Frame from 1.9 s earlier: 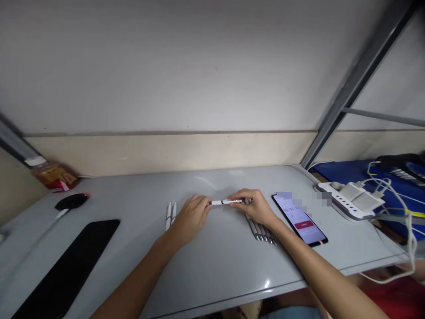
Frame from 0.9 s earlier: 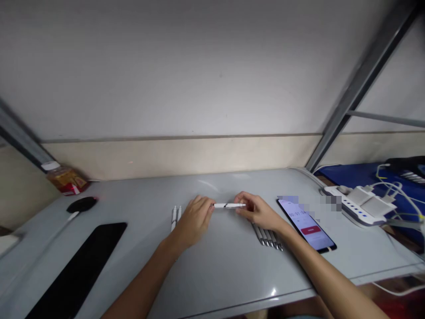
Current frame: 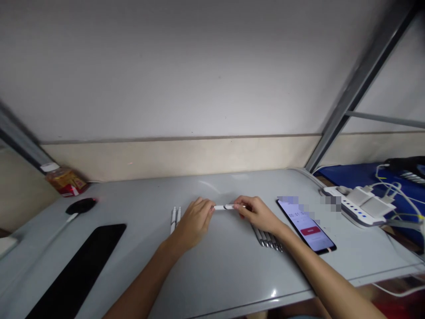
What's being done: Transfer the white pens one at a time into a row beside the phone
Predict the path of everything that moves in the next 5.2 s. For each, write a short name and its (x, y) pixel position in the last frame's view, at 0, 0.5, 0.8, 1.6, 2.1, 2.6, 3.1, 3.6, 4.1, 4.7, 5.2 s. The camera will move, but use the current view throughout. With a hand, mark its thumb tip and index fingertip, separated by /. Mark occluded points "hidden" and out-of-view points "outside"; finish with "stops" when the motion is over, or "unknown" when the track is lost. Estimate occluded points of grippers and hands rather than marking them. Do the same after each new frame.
white pen with grey grip: (221, 207) (219, 209) (229, 205) (262, 199) (261, 203) (250, 207) (247, 221) (252, 224) stops
white pen with grey grip: (178, 219) (178, 219) (178, 219) (178, 219) (178, 219) (178, 219) (178, 219) (178, 219) (194, 212) (230, 216) (224, 207)
left hand: (214, 209)/(216, 215) (202, 213)/(209, 218) (209, 205)/(214, 205) (184, 212)/(188, 206) (184, 209)/(188, 204) (187, 207)/(186, 200) (187, 208)/(187, 202) (186, 207)/(182, 209) (191, 214)/(195, 209) (222, 215)/(221, 210) (213, 208)/(213, 215)
right hand: (235, 208)/(234, 209) (234, 211)/(229, 209) (240, 197)/(236, 199) (256, 181)/(253, 176) (255, 182)/(251, 178) (246, 189)/(239, 186) (238, 207)/(239, 200) (243, 197)/(242, 195) (241, 198)/(239, 197) (229, 218)/(225, 216) (237, 198)/(240, 215)

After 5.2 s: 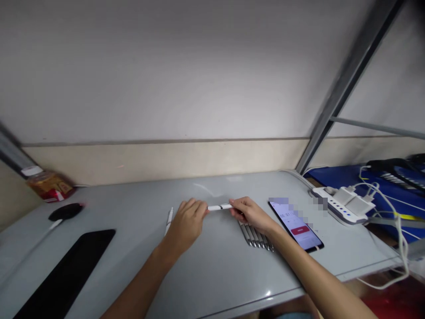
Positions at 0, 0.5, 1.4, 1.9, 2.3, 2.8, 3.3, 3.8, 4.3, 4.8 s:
white pen with grey grip: (215, 208) (214, 211) (213, 212) (213, 216) (213, 217) (211, 213) (209, 210) (211, 213) (215, 207) (218, 199)
left hand: (206, 211)/(206, 218) (200, 216)/(205, 223) (197, 217)/(203, 223) (205, 217)/(208, 220) (202, 219)/(207, 226) (210, 215)/(210, 218) (205, 212)/(207, 217) (210, 216)/(210, 218) (208, 212)/(215, 208) (203, 207)/(208, 205)
right hand: (230, 200)/(233, 217) (229, 207)/(228, 214) (230, 212)/(228, 216) (217, 236)/(221, 231) (226, 223)/(224, 226) (216, 216)/(217, 213) (213, 213)/(213, 212) (219, 215)/(214, 216) (222, 209)/(218, 208) (228, 196)/(226, 197)

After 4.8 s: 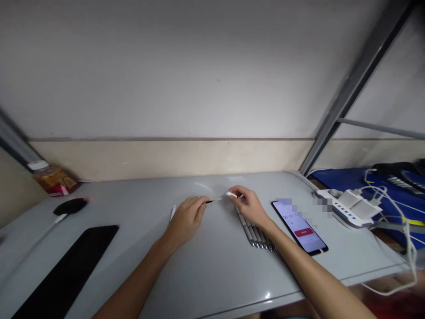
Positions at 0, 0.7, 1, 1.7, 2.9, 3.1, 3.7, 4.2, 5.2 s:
white pen with grey grip: (221, 198) (216, 209) (217, 211) (214, 208) (222, 217) (217, 202) (246, 200) (243, 203) (238, 220)
white pen with grey grip: (172, 216) (172, 216) (172, 216) (172, 216) (172, 216) (172, 216) (172, 216) (172, 216) (172, 227)
left hand: (205, 205)/(211, 204) (211, 210)/(215, 216) (214, 213)/(217, 215) (208, 206)/(208, 214) (209, 214)/(210, 223) (208, 209)/(211, 211) (179, 203)/(175, 200) (176, 211)/(175, 209) (178, 212)/(178, 209)
right hand: (231, 195)/(229, 196) (221, 212)/(216, 209) (220, 212)/(217, 213) (223, 209)/(219, 209) (224, 215)/(222, 223) (229, 205)/(227, 202) (245, 183)/(243, 176) (243, 184)/(240, 179) (231, 202)/(230, 197)

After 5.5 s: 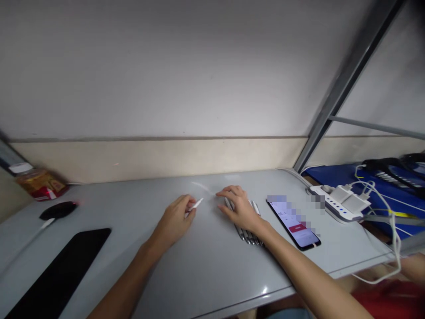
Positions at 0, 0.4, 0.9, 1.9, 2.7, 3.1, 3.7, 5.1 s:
white pen with grey grip: (190, 210) (206, 210) (208, 209) (207, 208) (209, 209) (210, 208) (213, 202) (210, 206)
left hand: (194, 208)/(197, 207) (208, 213)/(209, 210) (198, 209)/(199, 218) (196, 211)/(199, 218) (203, 212)/(205, 213) (203, 210)/(204, 214) (198, 207)/(206, 203) (203, 209)/(207, 207)
right hand: (220, 206)/(216, 196) (217, 205)/(219, 214) (220, 203)/(226, 217) (223, 208)/(219, 209) (222, 209)/(221, 208) (223, 207)/(220, 207) (234, 197)/(227, 196) (224, 205)/(223, 204)

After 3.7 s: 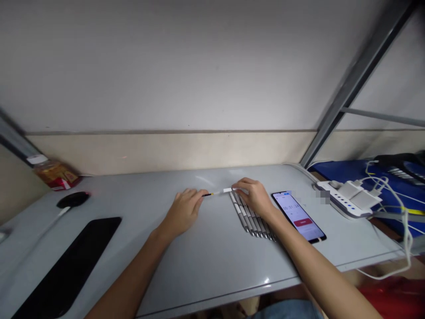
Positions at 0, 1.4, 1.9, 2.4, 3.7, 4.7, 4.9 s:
white pen with grey grip: (218, 193) (215, 197) (215, 198) (215, 198) (214, 197) (225, 195) (241, 198)
left hand: (202, 199)/(210, 195) (208, 200)/(211, 200) (207, 201)/(210, 201) (207, 201)/(209, 202) (201, 195)/(204, 198) (218, 208)/(219, 208) (211, 202)/(214, 201)
right hand: (238, 190)/(231, 189) (228, 198)/(227, 197) (229, 196)/(229, 203) (227, 203)/(223, 196) (228, 198)/(225, 205) (234, 184)/(230, 187) (237, 183)/(232, 178)

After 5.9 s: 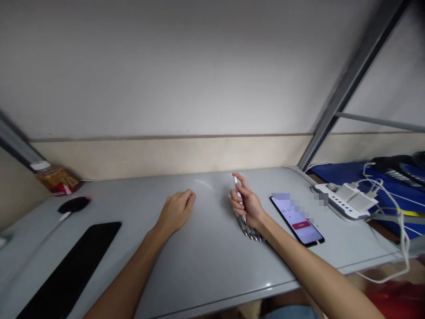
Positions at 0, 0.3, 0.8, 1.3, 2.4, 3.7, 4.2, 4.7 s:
white pen with grey grip: (240, 199) (239, 198) (235, 201) (233, 216) (233, 214) hidden hidden hidden
bunch of white pens: (250, 230) (250, 230) (250, 230) (250, 230) (245, 219) (237, 215) (194, 190) (192, 202)
left hand: (195, 196)/(194, 202) (195, 197)/(194, 203) (196, 198)/(195, 203) (197, 198)/(195, 204) (198, 200)/(196, 205) (201, 202)/(201, 207) (219, 219)/(219, 196) (222, 213)/(219, 193)
right hand: (237, 184)/(232, 176) (236, 184)/(231, 176) (230, 189)/(227, 188) (227, 202)/(227, 194) (229, 203)/(238, 189) (234, 210)/(224, 197) (203, 192)/(206, 178) (199, 205)/(207, 178)

